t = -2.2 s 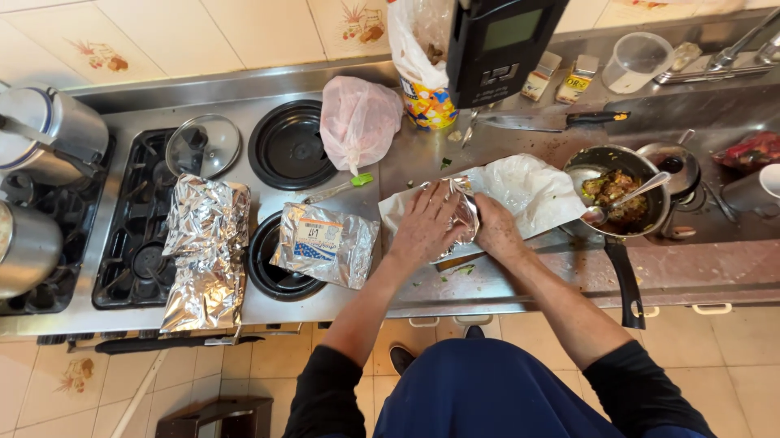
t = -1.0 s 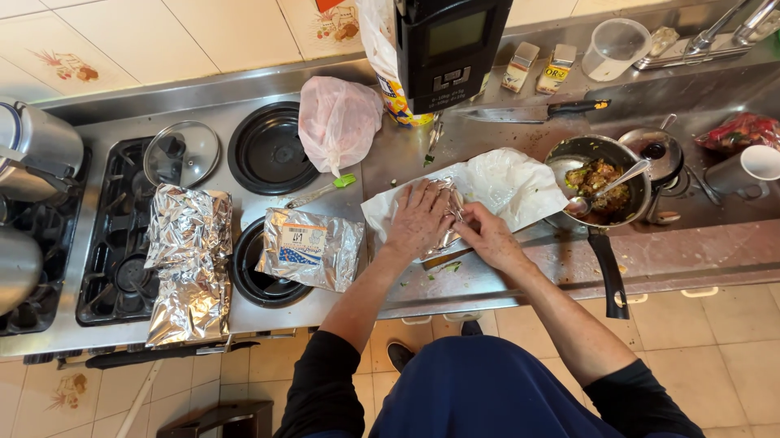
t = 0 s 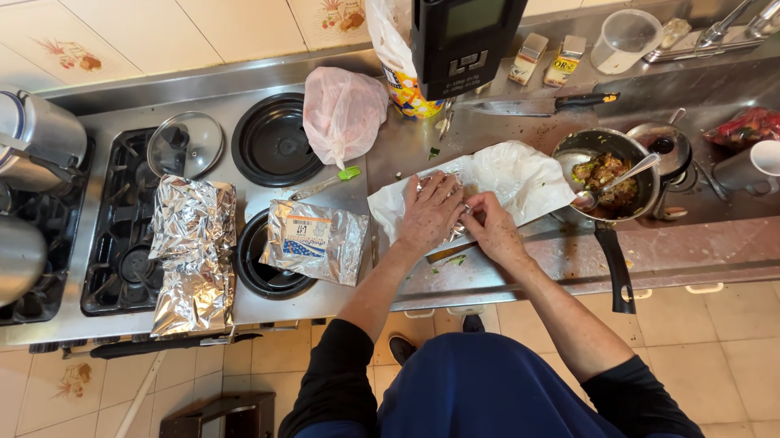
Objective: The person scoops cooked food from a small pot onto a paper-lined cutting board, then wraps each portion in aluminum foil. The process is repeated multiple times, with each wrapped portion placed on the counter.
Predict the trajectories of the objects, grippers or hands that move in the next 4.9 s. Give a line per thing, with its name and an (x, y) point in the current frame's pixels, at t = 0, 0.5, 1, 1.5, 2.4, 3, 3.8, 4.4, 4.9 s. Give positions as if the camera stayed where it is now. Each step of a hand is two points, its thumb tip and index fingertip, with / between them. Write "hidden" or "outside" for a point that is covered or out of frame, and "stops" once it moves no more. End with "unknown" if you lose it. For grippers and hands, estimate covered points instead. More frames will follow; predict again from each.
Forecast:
left hand: (463, 206)/(461, 191) (410, 194)/(401, 172) (400, 234)/(407, 226) (410, 230)/(418, 224) (409, 226)/(417, 220) (405, 233)/(412, 226) (402, 243)/(407, 237) (403, 239)/(409, 235) (409, 230)/(415, 224)
right hand: (463, 216)/(470, 205) (455, 205)/(456, 195) (413, 213)/(410, 204) (418, 218)/(408, 204) (415, 250)/(413, 202) (413, 249)/(421, 194) (410, 246)/(419, 194) (405, 249)/(413, 191) (412, 250)/(416, 195)

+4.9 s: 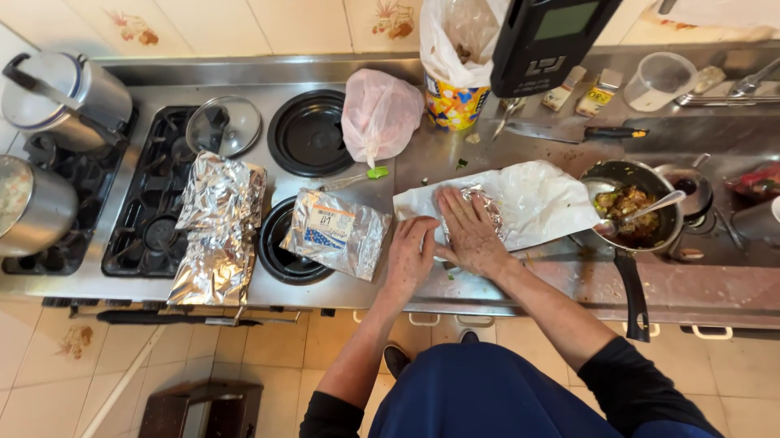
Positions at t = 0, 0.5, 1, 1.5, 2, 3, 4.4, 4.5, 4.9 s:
left hand: (431, 230)/(438, 225) (437, 226)/(443, 221) (447, 204)/(440, 188) (449, 196)/(451, 196) (432, 194)/(426, 191) (499, 231)/(493, 198) (484, 240)/(495, 196) (491, 243)/(492, 198) (494, 240)/(490, 200)
right hand: (429, 252)/(440, 199) (440, 244)/(456, 193) (483, 216)/(493, 186) (484, 196)/(495, 166) (473, 203)/(475, 198) (509, 213)/(510, 193) (490, 225)/(496, 194) (496, 229)/(507, 195) (495, 232)/(505, 195)

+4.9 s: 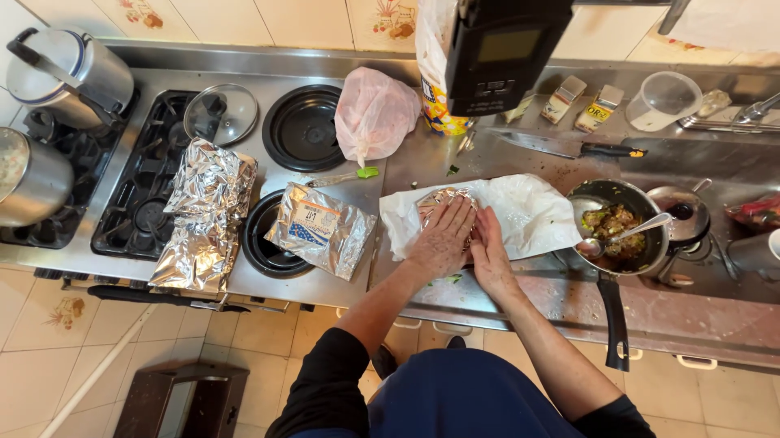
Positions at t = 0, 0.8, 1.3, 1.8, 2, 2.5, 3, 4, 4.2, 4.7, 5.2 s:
foil-wrapped food packet: (447, 220) (456, 228) (450, 226) (392, 217) (299, 222) (171, 228) (173, 215) (230, 209) stops
small black-handled pot of food: (615, 225) (615, 225) (615, 225) (615, 225) (615, 225) (615, 225) (615, 225) (615, 225) (615, 225) (620, 209) (631, 223)
metal spoon: (625, 234) (625, 234) (625, 234) (625, 234) (625, 234) (625, 234) (625, 234) (625, 234) (625, 234) (645, 218) (662, 230)
left hand: (474, 250)/(474, 210) (442, 205)/(439, 202) (442, 208)/(439, 197) (358, 195)/(353, 187) (233, 244)/(226, 237) (167, 249)/(141, 240) (212, 221)/(192, 201) (445, 246)/(446, 237) (459, 240)/(456, 245) (638, 302)/(630, 294) (579, 273)/(576, 295)
right hand: (475, 243)/(488, 206) (459, 229)/(481, 194) (476, 225)/(474, 206) (402, 205)/(414, 209) (308, 213)/(318, 206) (165, 231)/(179, 210) (259, 210)/(254, 180) (623, 276)/(640, 254) (586, 248)/(590, 229) (655, 223)/(666, 206) (663, 241)/(681, 233)

